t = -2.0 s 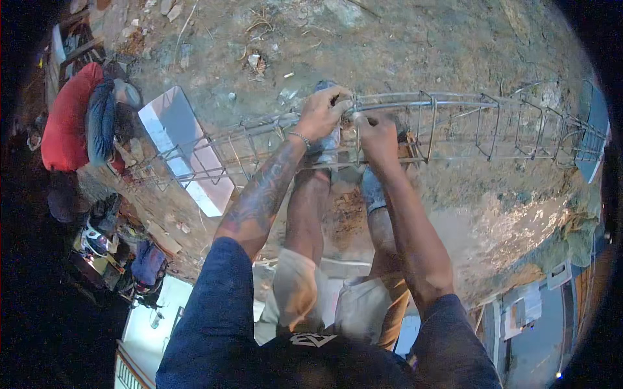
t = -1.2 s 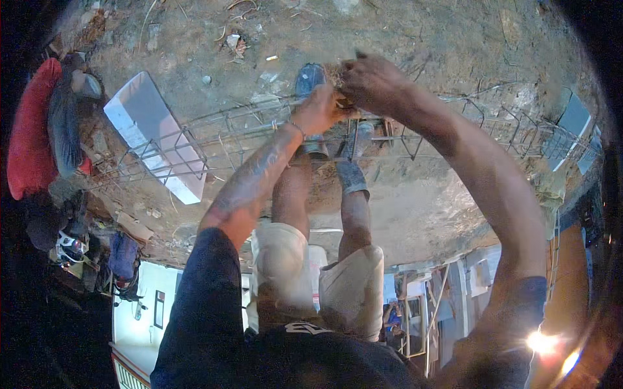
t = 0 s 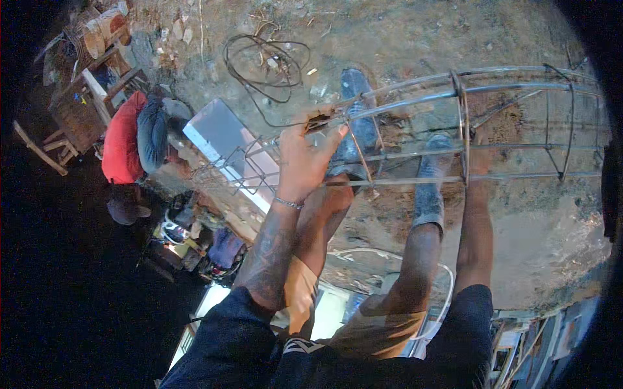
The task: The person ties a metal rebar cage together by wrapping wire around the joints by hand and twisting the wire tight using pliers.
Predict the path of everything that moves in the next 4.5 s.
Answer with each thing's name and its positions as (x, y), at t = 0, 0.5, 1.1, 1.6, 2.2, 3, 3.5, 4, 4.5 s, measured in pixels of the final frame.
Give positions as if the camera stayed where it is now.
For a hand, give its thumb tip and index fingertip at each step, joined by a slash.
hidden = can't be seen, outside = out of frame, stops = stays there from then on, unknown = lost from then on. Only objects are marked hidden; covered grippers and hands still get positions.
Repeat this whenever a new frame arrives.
long-handled steel pliers: (472, 134) (490, 216) (429, 136) (370, 77) (337, 78) (316, 94) (407, 91) (368, 117) (382, 119)
thin dark tie wire: (265, 68) (349, 44) (419, 52) (412, 52) (402, 47) (373, 63) (431, 65) (441, 69) (470, 68)
left hand: (344, 130)/(331, 113) (379, 133)/(363, 112) (384, 132)/(367, 105) (386, 127)/(372, 97) (391, 130)/(368, 97) (390, 90)/(365, 70) (430, 101)/(425, 81) (442, 148)/(431, 114) (462, 145)/(452, 106)
right hand: (466, 144)/(476, 133) (487, 211)/(498, 207) (466, 129)/(481, 133) (365, 57)/(419, 66) (335, 58)/(383, 71) (344, 95)/(361, 64) (513, 93)/(505, 41) (416, 163)/(467, 215) (379, 215)/(476, 222)

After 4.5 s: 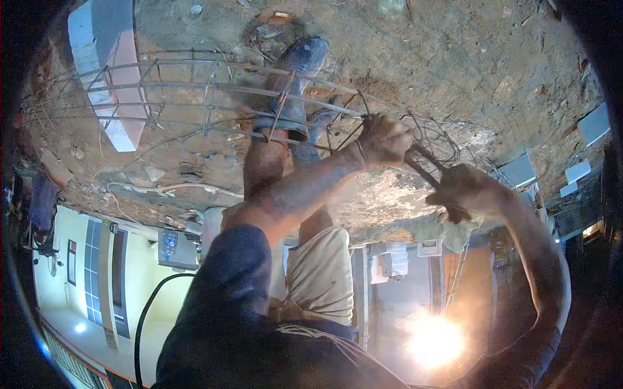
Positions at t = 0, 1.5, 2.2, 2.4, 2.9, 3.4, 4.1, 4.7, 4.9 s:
long-handled steel pliers: (419, 158) (433, 98) (429, 155) (425, 150) (424, 161) (416, 156) (393, 212) (418, 208) (414, 214)
left hand: (407, 159)/(408, 138) (426, 106)/(418, 96) (425, 150)/(421, 134) (421, 157)/(419, 130) (417, 162)/(417, 149) (405, 157)/(415, 140) (372, 236)/(380, 226) (394, 182)/(389, 179) (398, 188)/(395, 182)
right hand: (428, 202)/(444, 206) (456, 86)/(456, 78) (441, 178)/(451, 183) (447, 165)/(454, 167) (444, 180)/(449, 169) (443, 183)/(442, 171) (380, 238)/(382, 227) (401, 220)/(405, 207) (399, 229)/(400, 207)

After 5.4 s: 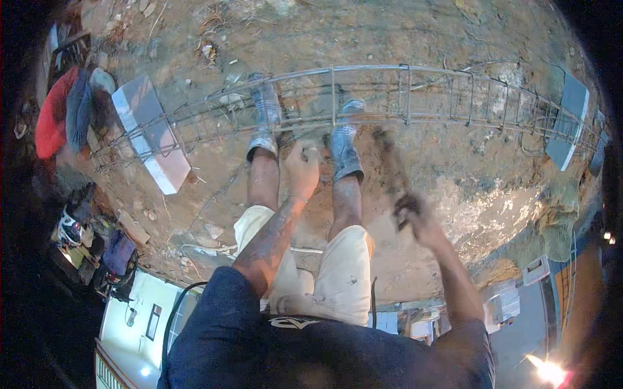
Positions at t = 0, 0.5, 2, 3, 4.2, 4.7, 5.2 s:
long-handled steel pliers: (393, 170) (457, 95) (460, 102) stops
thin dark tie wire: hidden hidden (226, 203) (238, 133) (237, 139) (229, 136) (235, 131)
left hand: (313, 150)/(314, 146) (319, 150)/(320, 150) (218, 215)/(214, 195) (236, 139)/(231, 129) (229, 146)/(229, 140) (227, 138)/(222, 134) (234, 129)/(236, 133)
right hand: (402, 214)/(399, 194) (455, 122)/(463, 120) (238, 174)/(242, 165) (246, 131)/(248, 126) (239, 138)/(246, 133) (231, 135)/(238, 131) (234, 135)/(240, 134)

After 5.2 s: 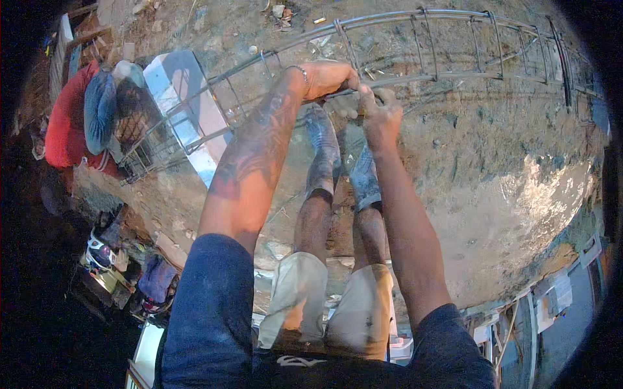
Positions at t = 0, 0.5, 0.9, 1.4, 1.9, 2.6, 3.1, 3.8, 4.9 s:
long-handled steel pliers: (564, 63) (564, 63) (564, 63) (564, 63) (564, 63) (564, 63) (564, 63) (564, 63) (447, 160)
thin dark tie wire: (357, 88) (349, 87) (352, 89) (365, 100) (370, 99) (360, 88) (369, 99) hidden hidden
left hand: (354, 87)/(354, 94) (343, 86)/(344, 95) (350, 89)/(347, 88) (358, 97)/(355, 90) (361, 94)/(359, 90) (356, 86)/(354, 91) (360, 102)/(360, 96) (359, 93)/(360, 94) (345, 93)/(346, 97)
right hand: (365, 87)/(367, 91) (359, 88)/(368, 94) (362, 92)/(364, 97) (372, 105)/(374, 100) (381, 105)/(382, 102) (367, 89)/(371, 100) (375, 103)/(374, 106) (525, 63)/(533, 60) (435, 222)/(427, 218)

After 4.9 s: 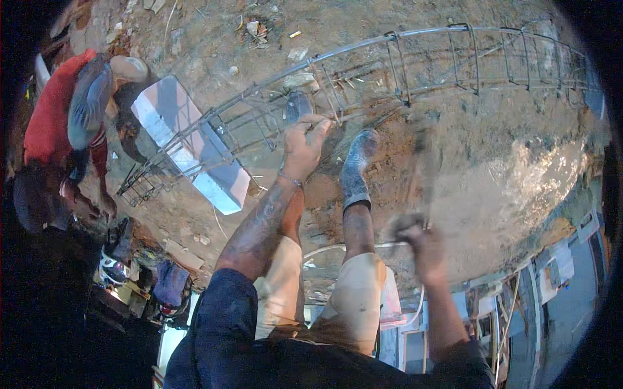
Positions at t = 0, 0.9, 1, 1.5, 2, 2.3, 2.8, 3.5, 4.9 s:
long-handled steel pliers: (421, 180) (332, 174) (328, 174) (362, 177) (352, 192) (371, 168) (383, 155) (372, 177) (366, 177)
left hand: (325, 124)/(327, 125) (342, 127)/(339, 129) (349, 145)/(345, 149) (359, 119)/(369, 141) (369, 124)/(367, 146) (388, 135)/(387, 152) (379, 127)/(381, 141) (361, 129)/(376, 149) (383, 144)/(374, 148)
right hand: (412, 230)/(406, 225) (335, 213)/(336, 215) (337, 213)/(347, 213) (368, 219)/(377, 216) (348, 215)/(355, 223) (389, 202)/(401, 209) (406, 179)/(412, 175) (379, 205)/(382, 213) (364, 209)/(374, 201)

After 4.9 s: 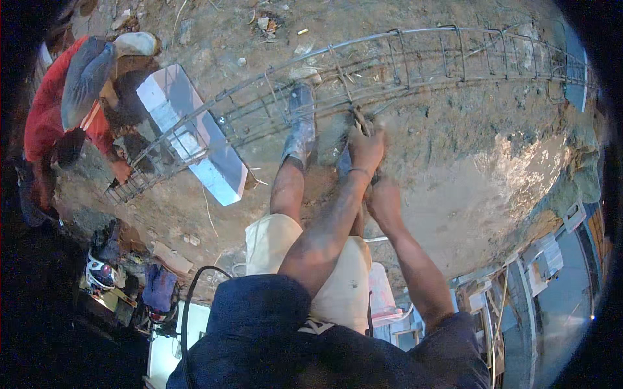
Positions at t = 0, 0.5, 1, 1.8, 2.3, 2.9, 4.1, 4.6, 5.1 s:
long-handled steel pliers: (370, 154) (370, 154) (394, 160) (441, 79) (454, 81) (394, 159) (354, 161) (378, 157) (450, 64)
left hand: (383, 125)/(375, 130) (374, 137)/(364, 137) (387, 150)/(376, 130) (340, 117)/(340, 118) (338, 115)/(345, 120) (345, 127)/(341, 129) (335, 127)/(329, 132) (348, 147)/(346, 145) (359, 152)/(357, 140)
right hand: (366, 188)/(374, 181) (368, 187)/(376, 171) (384, 191)/(392, 180) (428, 95)/(444, 91) (436, 104)/(448, 101) (385, 175)/(390, 172) (358, 178)/(357, 170) (381, 180)/(381, 172) (430, 94)/(446, 86)

